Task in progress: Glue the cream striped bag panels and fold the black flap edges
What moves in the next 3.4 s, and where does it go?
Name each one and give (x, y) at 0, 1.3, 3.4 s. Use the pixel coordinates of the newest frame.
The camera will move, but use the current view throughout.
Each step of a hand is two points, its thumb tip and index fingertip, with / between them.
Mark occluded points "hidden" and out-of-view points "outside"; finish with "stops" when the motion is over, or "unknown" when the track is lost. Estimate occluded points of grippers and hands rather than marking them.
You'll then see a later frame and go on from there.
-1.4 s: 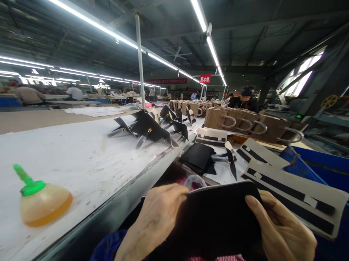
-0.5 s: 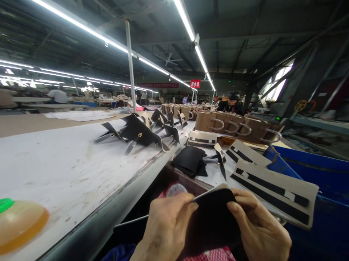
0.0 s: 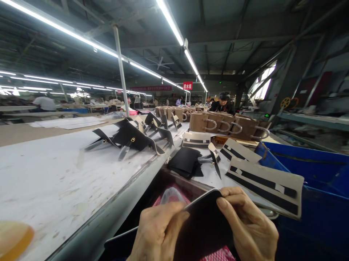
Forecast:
black bag flap with gold clasp: (191, 228) (154, 221) hidden
left hand: (184, 211)/(187, 226) (143, 168)/(167, 169) (129, 167)/(132, 167)
right hand: (219, 198)/(221, 209) (182, 199)/(189, 209) unknown

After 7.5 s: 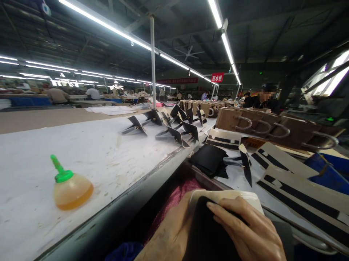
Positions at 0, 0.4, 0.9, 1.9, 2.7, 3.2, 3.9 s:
black and cream bag flap with gold clasp: (224, 199) (221, 205) (220, 204) (229, 206) (213, 211) (213, 217) (202, 199)
black flap lining piece: (210, 236) (212, 237) (213, 238) (213, 243) (219, 245) (223, 246) (214, 231)
right hand: (223, 213)/(207, 205) (227, 227)/(211, 210) (225, 222)/(210, 206) (222, 219)/(205, 208) (226, 207)/(229, 202) (236, 206)/(235, 205) (223, 197)/(213, 198)

